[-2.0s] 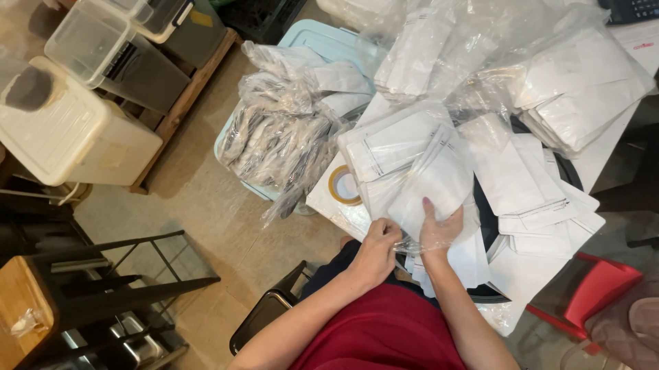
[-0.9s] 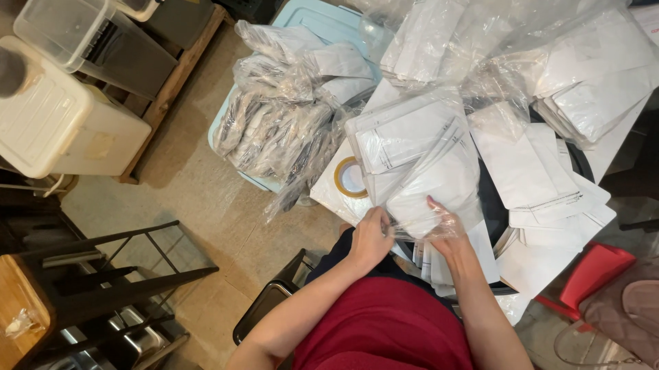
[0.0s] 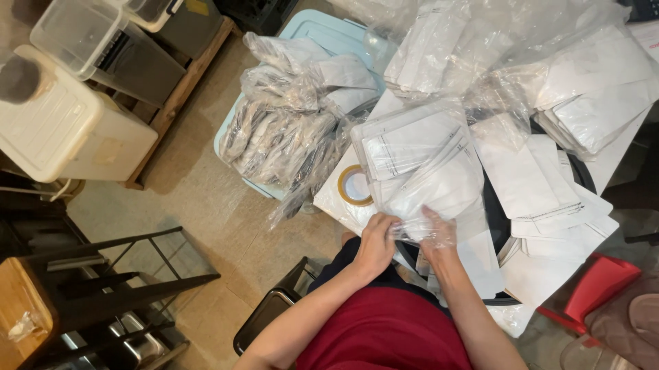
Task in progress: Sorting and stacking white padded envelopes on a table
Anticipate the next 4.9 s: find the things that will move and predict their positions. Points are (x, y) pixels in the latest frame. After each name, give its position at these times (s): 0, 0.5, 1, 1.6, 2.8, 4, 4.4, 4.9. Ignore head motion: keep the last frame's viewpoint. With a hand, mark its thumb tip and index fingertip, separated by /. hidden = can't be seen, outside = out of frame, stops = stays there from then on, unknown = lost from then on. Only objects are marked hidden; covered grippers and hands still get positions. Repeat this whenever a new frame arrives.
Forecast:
clear plastic bag of white envelopes: (415, 164) (417, 158) (416, 159) (417, 155) (436, 172) (527, 185) (486, 166) (467, 183)
stack of white envelopes: (438, 189) (430, 179) (427, 179) (420, 164) hidden hidden hidden hidden
stack of white envelopes: (474, 259) (474, 259) (474, 259) (474, 259) (464, 269) (532, 238) (531, 211) (489, 227)
left hand: (388, 229)/(400, 223) (405, 233)/(414, 234) (415, 242)/(428, 241) (428, 248)/(424, 249) (450, 231)/(443, 227) (530, 140)/(504, 186) (485, 198)/(490, 248) (433, 204)/(438, 177)
right hand: (420, 206)/(445, 213) (421, 191)/(417, 200) (430, 191)/(418, 193) (422, 176)/(419, 179) (450, 230)/(481, 219) (511, 166)/(510, 164) (483, 158)/(500, 138) (506, 269)/(489, 192)

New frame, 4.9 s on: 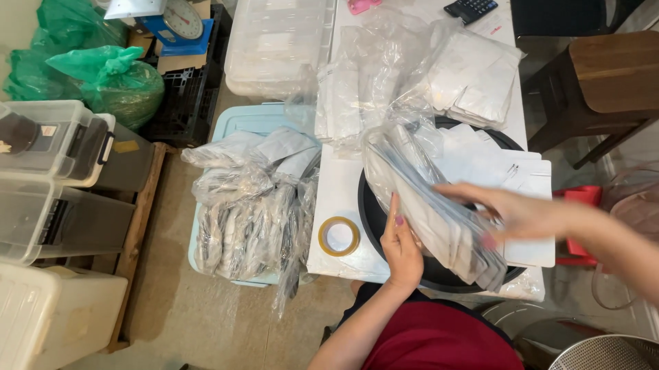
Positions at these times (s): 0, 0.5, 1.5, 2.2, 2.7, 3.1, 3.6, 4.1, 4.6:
clear plastic bag of white envelopes: (414, 190) (426, 188) (427, 177) (435, 188) (440, 187) (429, 191) (425, 194) (421, 186) (424, 187)
stack of white envelopes: (445, 218) (445, 199) hidden hidden hidden hidden hidden hidden hidden
left hand: (399, 219)/(392, 195) (413, 227)/(402, 203) (452, 237)/(413, 205) (467, 240)/(417, 190) (463, 239)/(421, 195) (452, 255)/(410, 206) (453, 256)/(418, 206) (453, 254)/(425, 203) (449, 254)/(413, 201)
right hand: (476, 244)/(433, 189) (427, 251)/(458, 199) (458, 224)/(471, 194) (472, 247)/(470, 225) (477, 265)/(466, 257) (456, 253)/(458, 221) (475, 206)/(456, 186) (448, 223)/(446, 179) (447, 242)/(429, 200)

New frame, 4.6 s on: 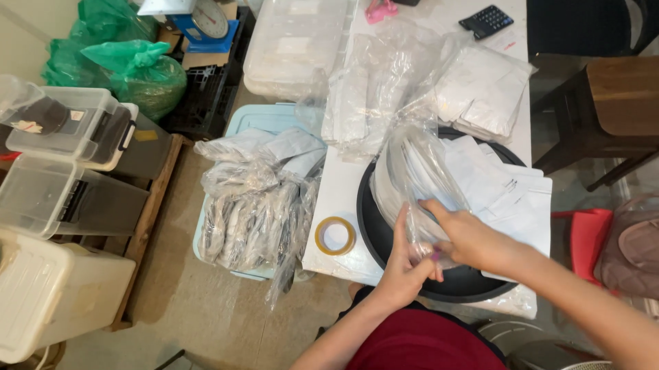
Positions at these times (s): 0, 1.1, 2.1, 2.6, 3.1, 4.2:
clear plastic bag of white envelopes: (416, 193) (412, 198) (424, 211) (427, 242) (418, 204) (405, 203)
left hand: (432, 258)/(404, 205) (395, 226)/(343, 189) (367, 193)/(368, 211) (428, 209)/(427, 218) (405, 189)/(408, 198) (472, 229)/(472, 225)
right hand: (435, 249)/(421, 207) (400, 230)/(398, 227) (469, 164)/(466, 173) (472, 210)/(476, 194) (404, 224)/(413, 203) (441, 233)/(467, 224)

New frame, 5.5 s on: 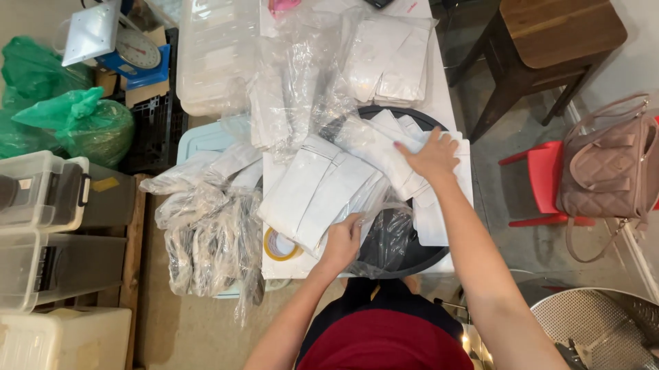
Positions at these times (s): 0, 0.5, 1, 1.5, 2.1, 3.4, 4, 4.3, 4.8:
clear plastic bag of white envelopes: (324, 195) (321, 196) (317, 197) (300, 201) (300, 201) (324, 200) stops
stack of white envelopes: (391, 154) (379, 157) (392, 155) (354, 215) (361, 282) (459, 292) (394, 265) (393, 268) (390, 255)
left hand: (359, 222)/(363, 216) (357, 226)/(362, 220) (348, 224)/(354, 218) (370, 203)/(354, 204) (354, 283)/(366, 253) (343, 218)/(348, 221) (359, 207)/(357, 212) (359, 209)/(356, 209) (358, 229)/(363, 218)
right hand: (396, 144)/(437, 130) (380, 166)/(407, 147) (400, 158)/(408, 145) (365, 236)/(373, 210) (377, 166)/(326, 212) (452, 271)/(441, 251) (379, 258)/(377, 230) (373, 243)/(368, 232) (371, 226)/(371, 212)

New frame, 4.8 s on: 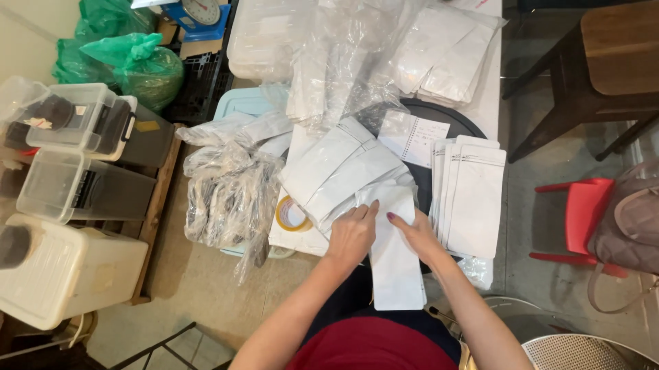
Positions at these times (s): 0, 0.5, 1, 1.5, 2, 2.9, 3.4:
stack of white envelopes: (394, 247) (381, 248) (384, 240) (376, 231) (375, 243) (382, 221) (375, 235)
left hand: (368, 215)/(376, 205) (372, 227)/(373, 202) (372, 220)/(378, 199) (372, 226)/(386, 220) (378, 192)/(377, 173) (381, 222)/(392, 211) (370, 201)/(380, 183)
right hand: (383, 215)/(386, 202) (383, 225)/(394, 208) (386, 218)/(401, 204) (376, 201)/(388, 193) (377, 209)/(394, 197) (381, 178)/(396, 184) (386, 196)/(399, 198)

